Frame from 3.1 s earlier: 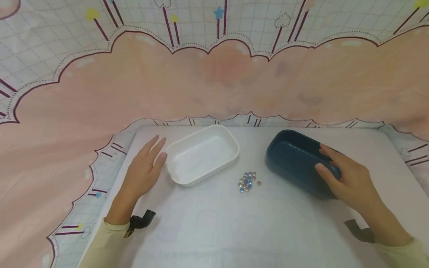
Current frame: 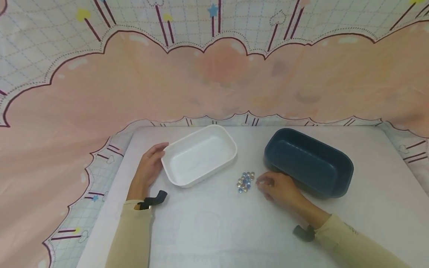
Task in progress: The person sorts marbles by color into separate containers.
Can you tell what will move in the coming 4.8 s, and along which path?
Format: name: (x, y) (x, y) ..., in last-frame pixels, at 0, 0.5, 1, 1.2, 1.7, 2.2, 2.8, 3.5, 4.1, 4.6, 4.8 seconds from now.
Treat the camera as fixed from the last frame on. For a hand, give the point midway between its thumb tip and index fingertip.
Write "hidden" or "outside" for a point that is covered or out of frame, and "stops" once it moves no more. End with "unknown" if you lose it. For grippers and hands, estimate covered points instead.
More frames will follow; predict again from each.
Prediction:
orange-red glass marble: (257, 182) (257, 183) (257, 183) (257, 184) (253, 180) (249, 172) (243, 158) (235, 147) (225, 141) (218, 141) (216, 140)
right hand: (254, 184) (253, 183) (253, 183) (253, 184) (249, 179) (246, 172) (239, 158) (231, 147) (221, 142) (214, 140) (213, 141)

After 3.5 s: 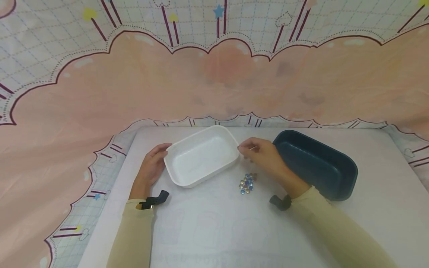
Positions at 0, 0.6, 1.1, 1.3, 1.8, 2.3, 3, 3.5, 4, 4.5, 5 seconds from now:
orange-red glass marble: (239, 148) (228, 143) (220, 142) (219, 141) (217, 140) (215, 138) (214, 139) (213, 139) (196, 178) stops
right hand: (234, 148) (224, 142) (217, 141) (216, 141) (214, 140) (212, 139) (211, 139) (211, 139) (211, 140) (217, 140) (226, 145)

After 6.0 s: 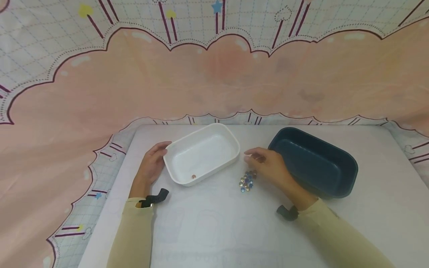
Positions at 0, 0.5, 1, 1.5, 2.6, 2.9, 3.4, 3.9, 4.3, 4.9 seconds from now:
pale pink glass marble: (255, 173) (255, 173) (255, 173) (255, 173) (256, 176) (256, 177) (256, 178) (256, 180) stops
right hand: (241, 157) (247, 162) (248, 170) (250, 173) (251, 177) (252, 178) (253, 179) (253, 181) stops

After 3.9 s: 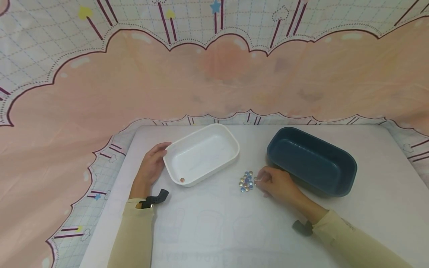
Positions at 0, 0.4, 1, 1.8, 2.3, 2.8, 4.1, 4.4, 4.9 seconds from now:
pale pink glass marble: (256, 179) (256, 181) (256, 182) (254, 178) (252, 172) (247, 164) (236, 149) (234, 147) (230, 144)
right hand: (252, 181) (252, 182) (253, 183) (251, 179) (248, 173) (243, 165) (231, 149) (230, 147) (226, 144)

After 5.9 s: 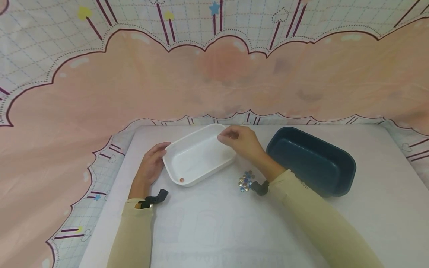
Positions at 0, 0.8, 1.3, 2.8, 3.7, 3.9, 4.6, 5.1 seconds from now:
pale pink glass marble: (219, 138) (216, 137) hidden (193, 178) stops
right hand: (215, 138) (214, 136) (216, 137) (234, 147) (239, 157) (239, 160) (241, 168) (243, 170)

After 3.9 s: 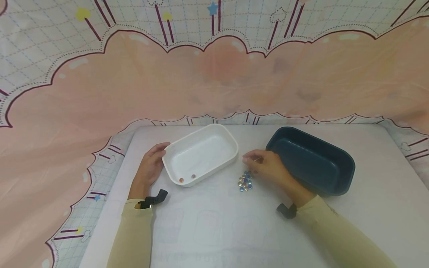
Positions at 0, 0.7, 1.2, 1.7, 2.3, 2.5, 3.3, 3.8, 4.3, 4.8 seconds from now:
right hand: (239, 160) (241, 167) (243, 170) (245, 172) (246, 175) (247, 176) (248, 176) (249, 178) (248, 176) (246, 176)

